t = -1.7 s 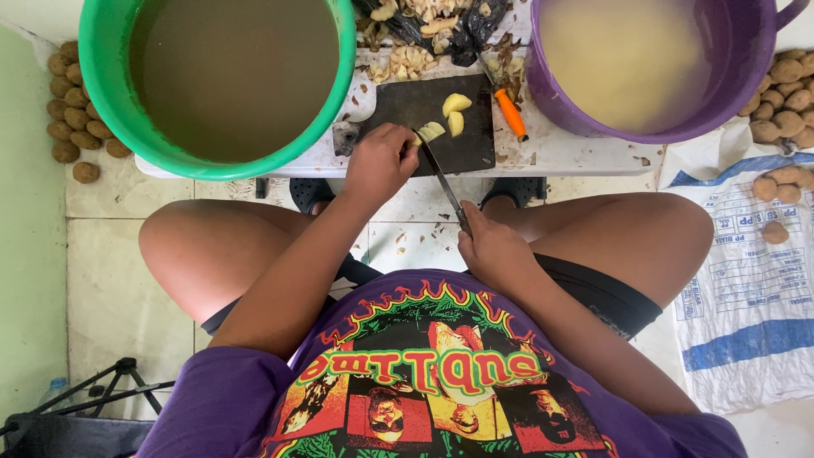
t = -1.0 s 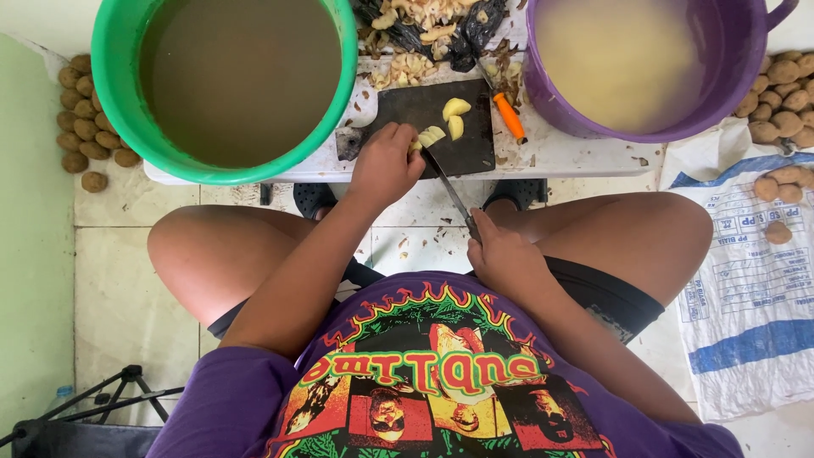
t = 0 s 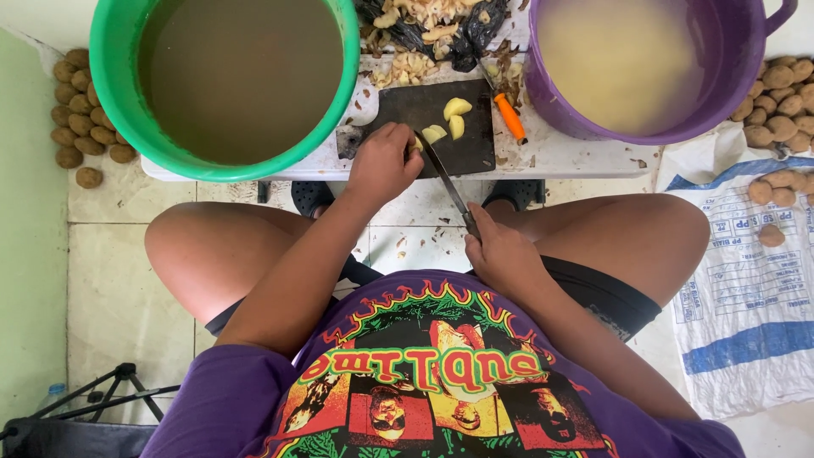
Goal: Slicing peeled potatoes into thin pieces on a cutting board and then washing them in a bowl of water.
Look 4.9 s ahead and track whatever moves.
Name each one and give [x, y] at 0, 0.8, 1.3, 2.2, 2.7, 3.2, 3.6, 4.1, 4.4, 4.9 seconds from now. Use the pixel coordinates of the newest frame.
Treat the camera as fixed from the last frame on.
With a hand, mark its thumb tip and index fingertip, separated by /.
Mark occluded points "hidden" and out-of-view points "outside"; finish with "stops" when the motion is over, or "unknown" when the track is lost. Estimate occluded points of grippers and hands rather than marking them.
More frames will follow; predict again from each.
left hand: [415, 151]/[409, 145] [415, 151]/[410, 146] [417, 150]/[418, 137] [414, 151]/[409, 145] [413, 152]/[409, 147] [415, 151]/[410, 146] [415, 150]/[418, 136] [415, 152]/[413, 132] [413, 152]/[410, 129] [413, 153]/[409, 147]

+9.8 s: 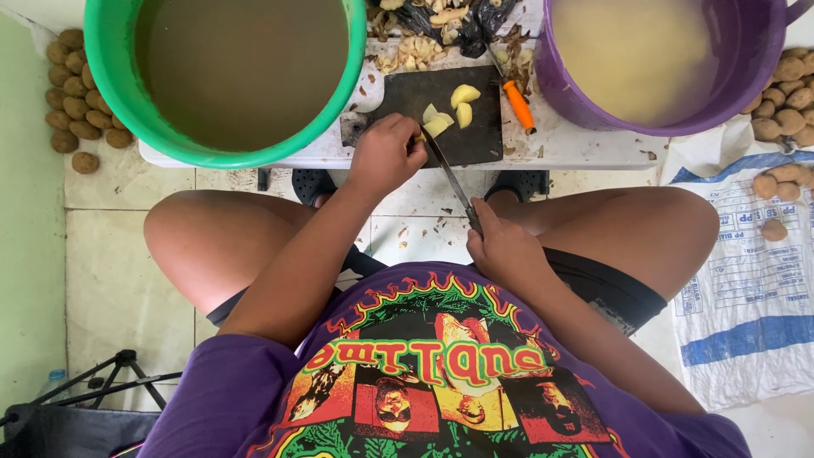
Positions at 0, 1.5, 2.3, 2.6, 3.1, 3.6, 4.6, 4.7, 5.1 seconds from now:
right hand: [472, 234]/[475, 202] [473, 236]/[477, 205] [468, 231]/[471, 203] [469, 234]/[473, 207] [478, 234]/[482, 206] stops

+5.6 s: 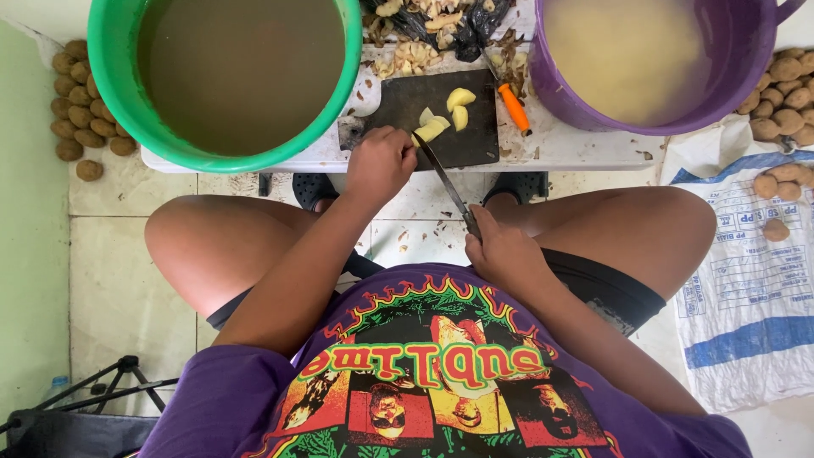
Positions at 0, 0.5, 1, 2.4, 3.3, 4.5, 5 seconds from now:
kitchen knife with dark blade: [449, 186] [447, 188] [446, 192] [470, 172] [467, 174] [459, 175] [460, 177]
left hand: [408, 149]/[404, 152] [409, 149]/[405, 151] [410, 148]/[406, 151] [412, 149]/[437, 115] [413, 148]/[432, 130] [417, 140]/[425, 124] [417, 139]/[424, 121]
right hand: [470, 238]/[474, 211] [466, 241]/[471, 214] [462, 238]/[468, 214] [481, 223]/[487, 204] stops

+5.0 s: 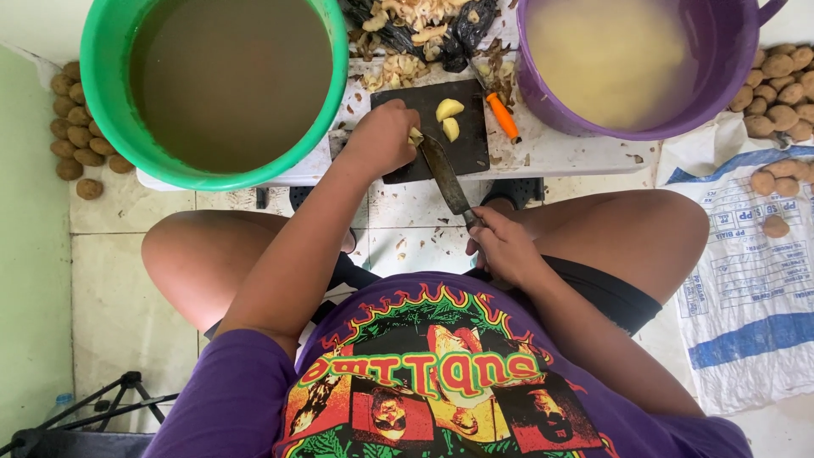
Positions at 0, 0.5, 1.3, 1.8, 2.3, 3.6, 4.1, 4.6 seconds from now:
kitchen knife with dark blade: [450, 187] [453, 185] [456, 177] [462, 168] [459, 176] [451, 188] [451, 188] [465, 161]
thinly sliced potato piece: [415, 136] [411, 131] [416, 104] outside [602, 11] [574, 34] hidden hidden
left hand: [408, 150]/[414, 132] [410, 145]/[414, 131] [419, 114]/[426, 111] outside [600, 23]/[586, 18] [552, 30]/[569, 33] [545, 16]/[582, 13] outside
right hand: [472, 230]/[463, 215] [476, 230]/[470, 213] [483, 222]/[469, 210] [488, 217]/[475, 204] [482, 215]/[476, 200] [474, 219]/[465, 208] [474, 222]/[464, 210] [485, 211]/[477, 198]

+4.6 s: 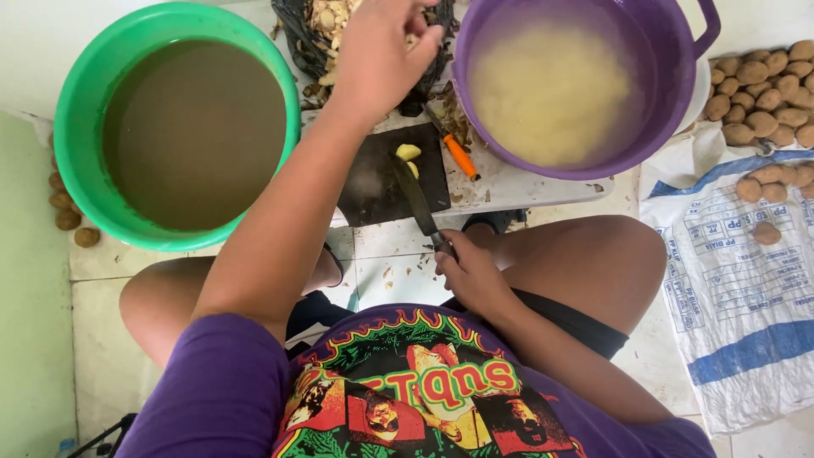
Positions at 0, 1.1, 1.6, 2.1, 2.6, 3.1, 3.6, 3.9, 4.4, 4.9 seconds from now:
kitchen knife with dark blade: [418, 204] [433, 195] [408, 213] [409, 219] [399, 227] [395, 228] [392, 230] [394, 232] [396, 236] [402, 230]
peeled potato wedge: [408, 151] [376, 149] [346, 180] [361, 186] [361, 191] [365, 193] [365, 194] [363, 193] [366, 192] [359, 194]
left hand: [432, 31]/[434, 7] [370, 152]/[378, 136] [339, 185]/[350, 176] [361, 196]/[360, 195] [362, 195]/[361, 186] [360, 193]/[361, 188] [361, 194]/[361, 188] [362, 194]/[361, 188] [364, 195]/[370, 181] [361, 196]/[359, 189]
right hand: [439, 253]/[435, 238] [447, 244]/[445, 223] [430, 262]/[432, 239] [428, 265]/[428, 243] [419, 271]/[424, 245] [415, 273]/[420, 245] [410, 279]/[418, 249] [411, 278]/[418, 252] [413, 280]/[421, 252] [421, 278]/[427, 248]

